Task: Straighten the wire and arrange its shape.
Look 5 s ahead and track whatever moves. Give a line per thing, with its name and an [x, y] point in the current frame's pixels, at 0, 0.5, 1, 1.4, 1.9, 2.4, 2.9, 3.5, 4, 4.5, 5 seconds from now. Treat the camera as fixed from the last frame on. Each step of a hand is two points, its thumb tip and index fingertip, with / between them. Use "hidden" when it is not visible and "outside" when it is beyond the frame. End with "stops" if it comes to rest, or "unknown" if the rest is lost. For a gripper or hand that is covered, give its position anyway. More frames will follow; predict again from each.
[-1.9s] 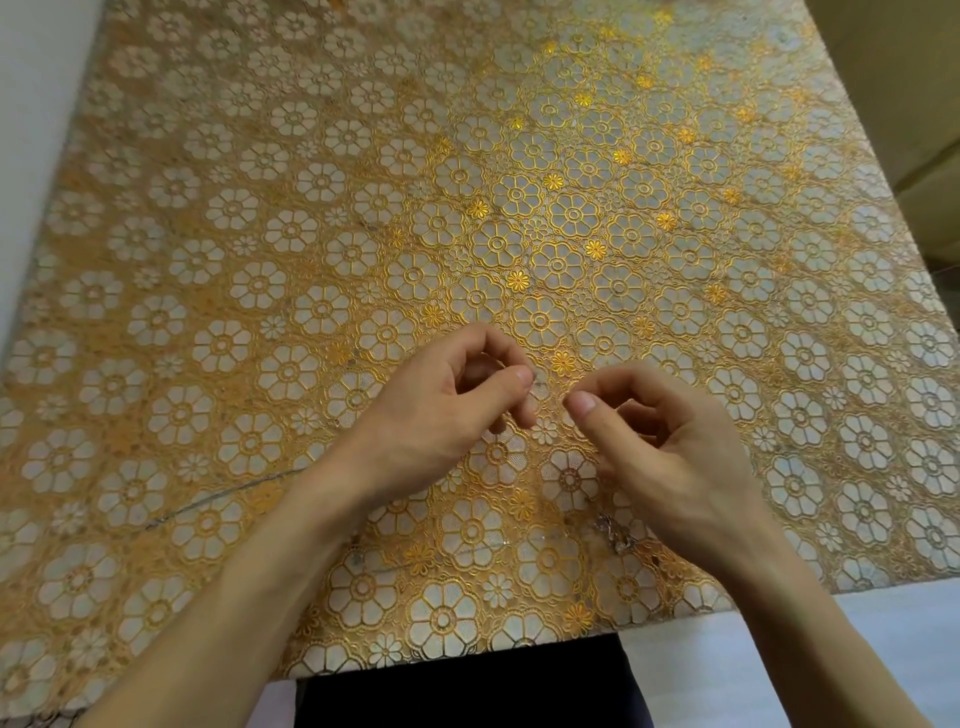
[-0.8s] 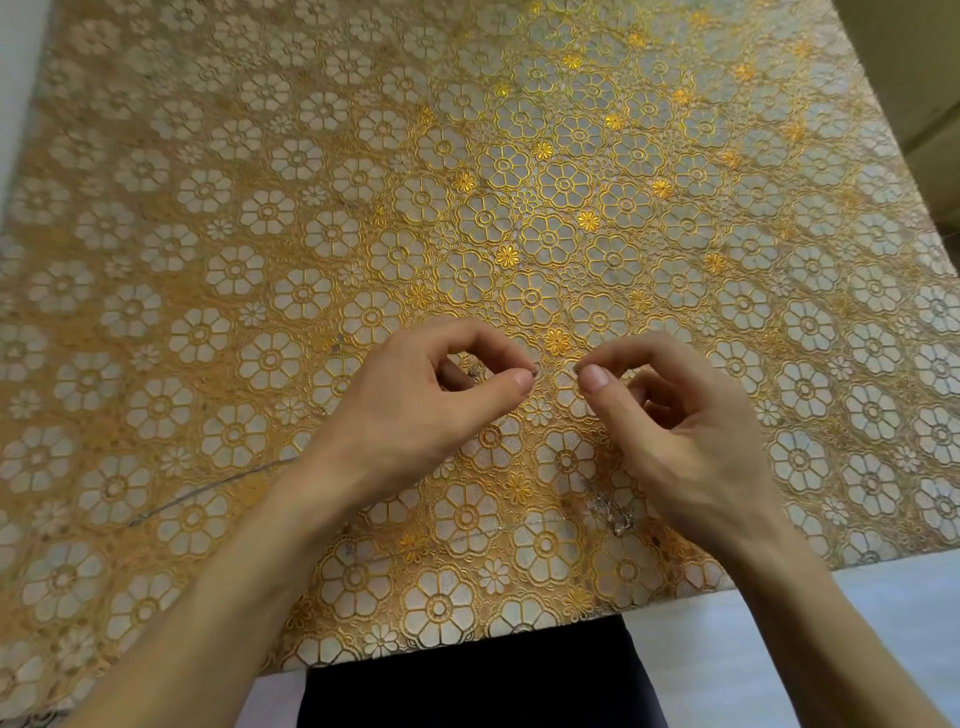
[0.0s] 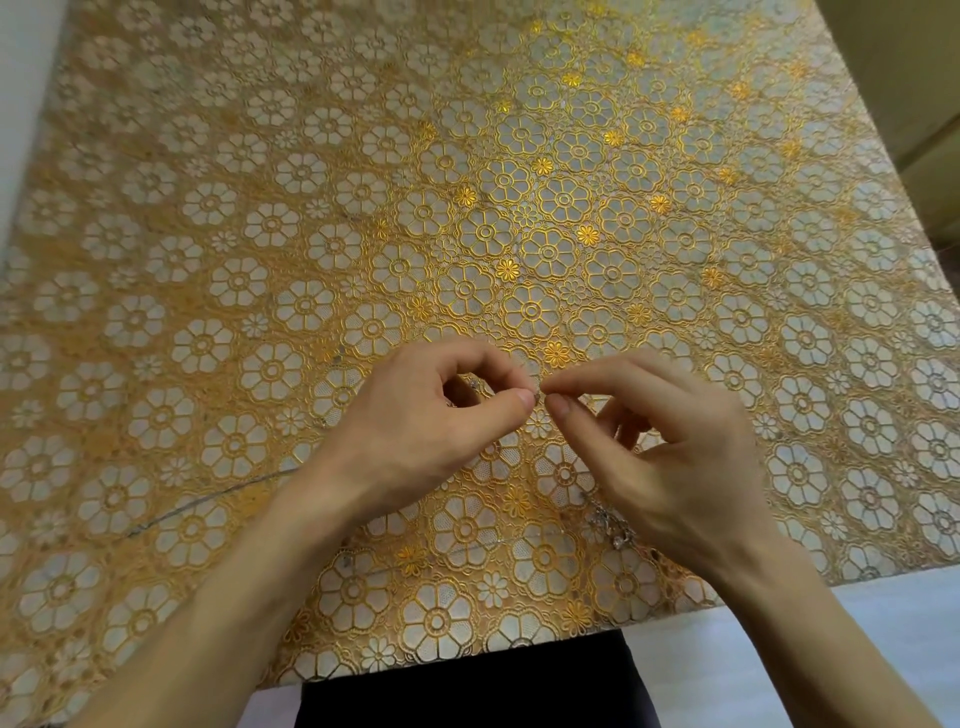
small thin metal wire piece: [540, 393] [537, 405] [541, 403] [537, 403] [525, 406] [530, 403] [542, 398] [536, 394] [529, 404] [532, 398] [524, 392]
right hand: [555, 400]/[550, 389] [548, 405]/[547, 406] [546, 412]/[552, 416] [545, 405]/[549, 404] [532, 408]/[533, 405] [534, 404]/[538, 404] [550, 401]/[551, 405] [549, 397]/[550, 389] [539, 405]/[539, 404] [537, 393]/[541, 405] [534, 396]/[526, 382]

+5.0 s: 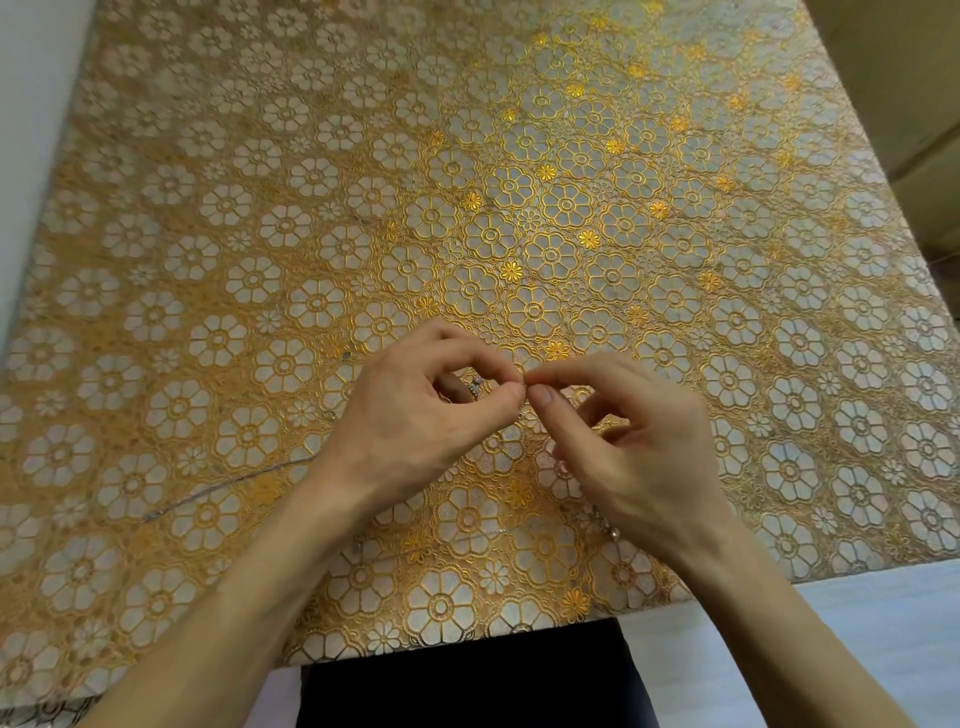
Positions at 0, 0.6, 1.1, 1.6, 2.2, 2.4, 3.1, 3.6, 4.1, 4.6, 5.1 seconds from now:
small thin metal wire piece: [526, 386] [533, 389] [522, 354] [531, 369] [535, 402] [531, 408] [496, 366] [486, 345] [491, 385] [597, 405] [635, 418]
left hand: [529, 389]/[526, 387] [543, 391]/[531, 391] [528, 352]/[521, 347] [526, 376]/[532, 368] [522, 407]/[524, 410] [516, 412]/[518, 416] [487, 366]/[491, 371] [475, 347]/[480, 343] [463, 349]/[471, 348] [521, 394]/[522, 399] [552, 412]/[559, 389]
right hand: [536, 390]/[529, 377] [545, 385]/[537, 386] [556, 368]/[552, 362] [539, 373]/[518, 368] [554, 390]/[537, 397] [555, 401]/[548, 406] [506, 434]/[502, 392] [496, 417]/[493, 405] [515, 411]/[506, 401] [626, 404]/[613, 408] [648, 407]/[645, 417]

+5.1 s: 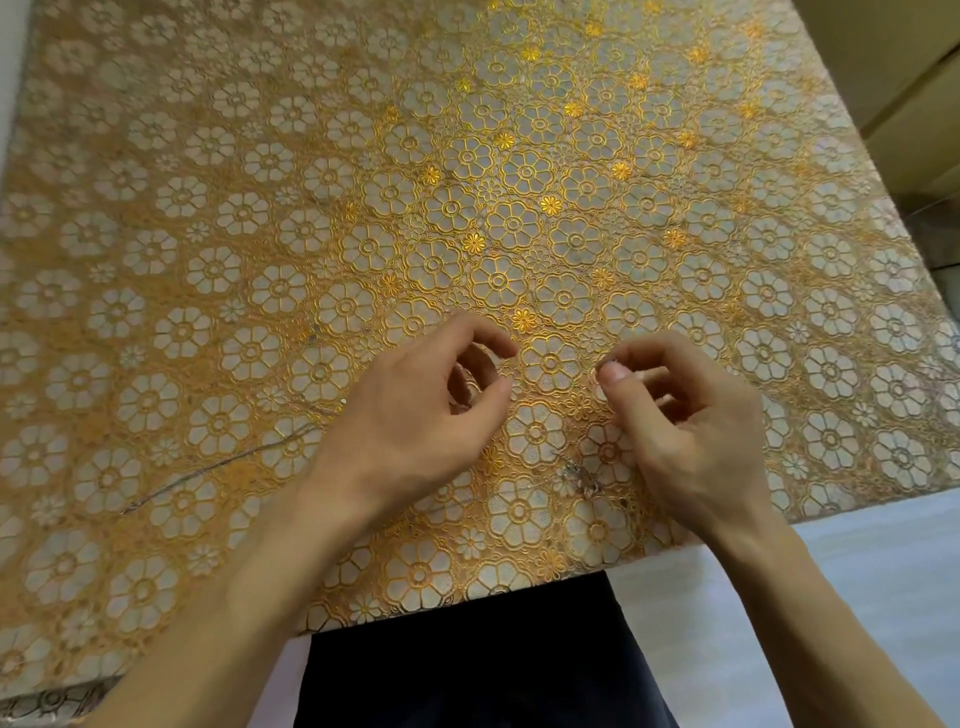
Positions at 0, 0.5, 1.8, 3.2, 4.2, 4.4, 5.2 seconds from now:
small thin metal wire piece: [595, 377] [615, 379] [533, 376] [523, 366] [523, 366] [520, 365] [513, 356]
left hand: [514, 377]/[519, 354] [521, 377]/[516, 347] [515, 373]/[518, 352] [527, 362]/[525, 366] [513, 367]/[509, 356] [516, 368]/[508, 360] [510, 351]/[504, 352]
right hand: [608, 365]/[605, 374] [623, 380]/[632, 363] [550, 362]/[556, 368] [541, 360]/[540, 350] [541, 361]/[539, 357] [536, 360]/[535, 356] [528, 351]/[527, 348]

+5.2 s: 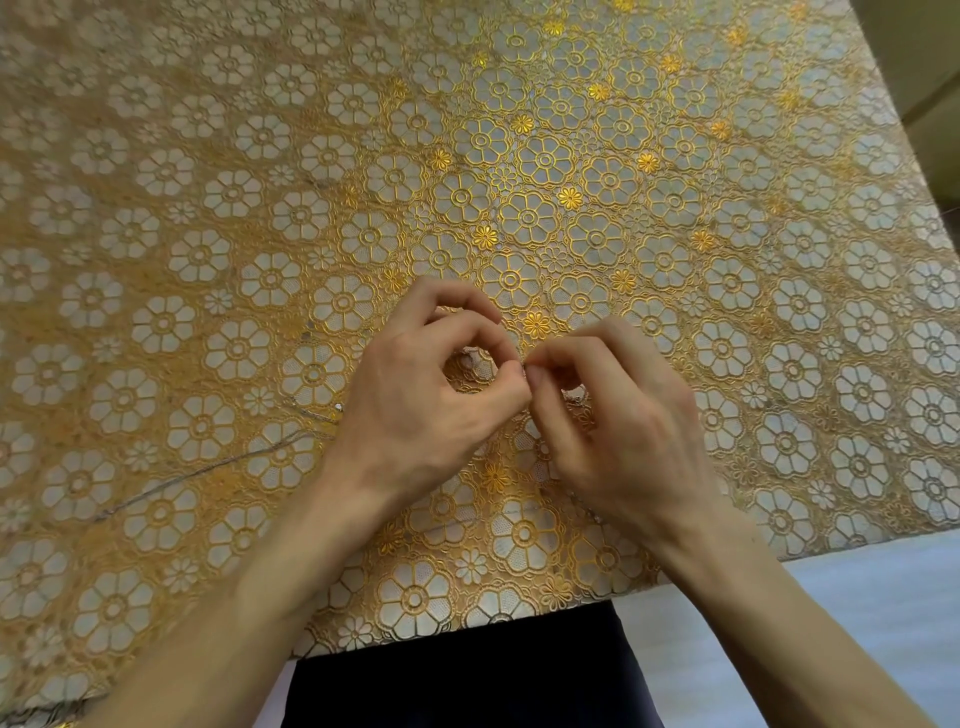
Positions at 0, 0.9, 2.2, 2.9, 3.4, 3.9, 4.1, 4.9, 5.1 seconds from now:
small thin metal wire piece: [525, 366] [509, 378] [501, 373] stops
left hand: [523, 363]/[516, 362] [512, 375]/[499, 371] [504, 374]/[494, 371] [499, 374]/[490, 373] [505, 369]/[497, 372] [501, 377]/[496, 377] stops
right hand: [542, 361]/[540, 357] [523, 376]/[523, 369] [513, 376]/[513, 370] [504, 375]/[507, 377] [513, 377]/[518, 382] [507, 377]/[508, 381] [509, 377]/[508, 378] [510, 370]/[501, 364] [512, 375]/[503, 369]

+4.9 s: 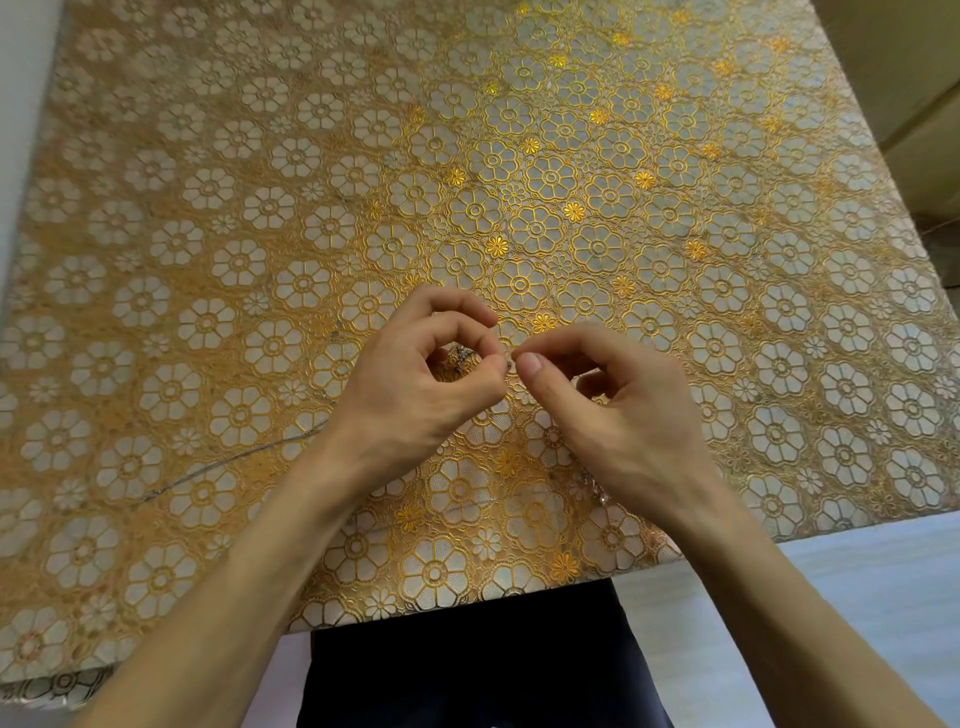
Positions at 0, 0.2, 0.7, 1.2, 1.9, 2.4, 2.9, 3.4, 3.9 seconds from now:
small thin metal wire piece: [510, 360] [511, 362] [517, 389] [530, 368] [518, 368] [513, 392] [513, 364] [516, 386] [516, 417]
left hand: [515, 358]/[508, 365] [515, 362]/[508, 369] [523, 398]/[512, 399] [530, 375]/[524, 367] [522, 373]/[515, 372] [513, 397]/[511, 400] [521, 365]/[511, 370] [523, 387]/[516, 386] [514, 422]/[505, 424]
right hand: [523, 361]/[515, 356] [524, 365]/[516, 360] [521, 390]/[524, 403] [532, 355]/[529, 368] [526, 370]/[526, 371] [520, 389]/[523, 408] [515, 364]/[506, 360] [519, 388]/[524, 397] [519, 421]/[516, 427]

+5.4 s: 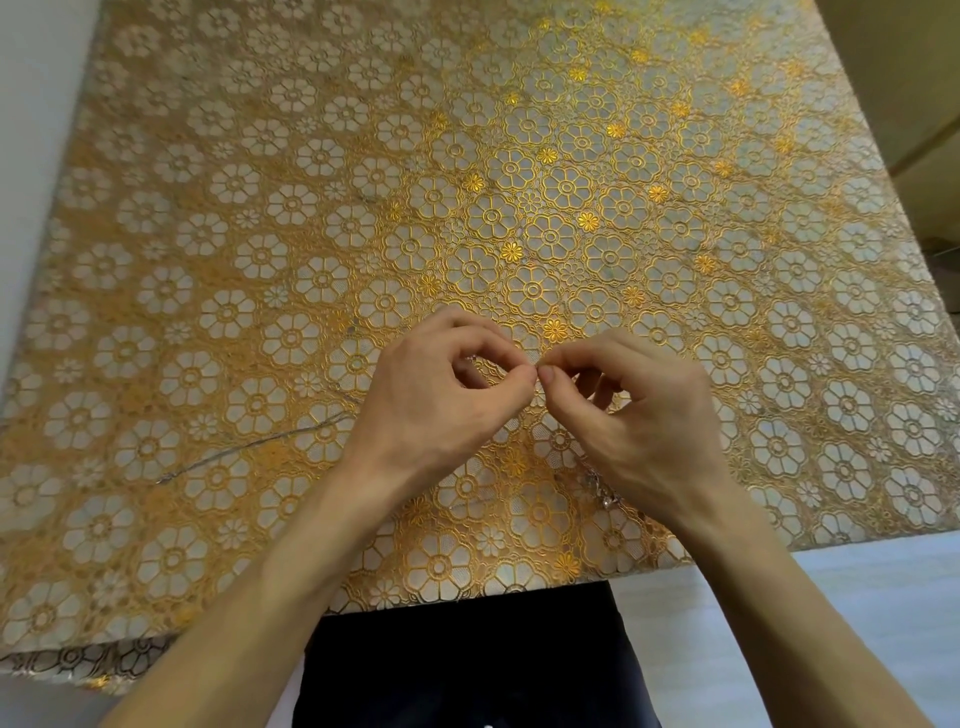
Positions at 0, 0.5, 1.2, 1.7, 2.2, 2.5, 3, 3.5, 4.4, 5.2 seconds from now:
left hand: [539, 368]/[537, 372] [543, 374]/[529, 379] [541, 366]/[528, 374] [541, 369]/[520, 383] [518, 371]/[507, 376] [534, 383]/[526, 365] [537, 375]/[530, 367] [531, 368]/[526, 366] [523, 377]/[517, 380] [541, 366]/[538, 364]
right hand: [546, 372]/[540, 369] [543, 376]/[539, 377] [544, 367]/[540, 367] [538, 373]/[533, 374] [543, 368]/[540, 384] [545, 365]/[539, 385] [540, 366]/[534, 370] [536, 371]/[531, 372] [529, 375]/[529, 387] [549, 370]/[546, 369]

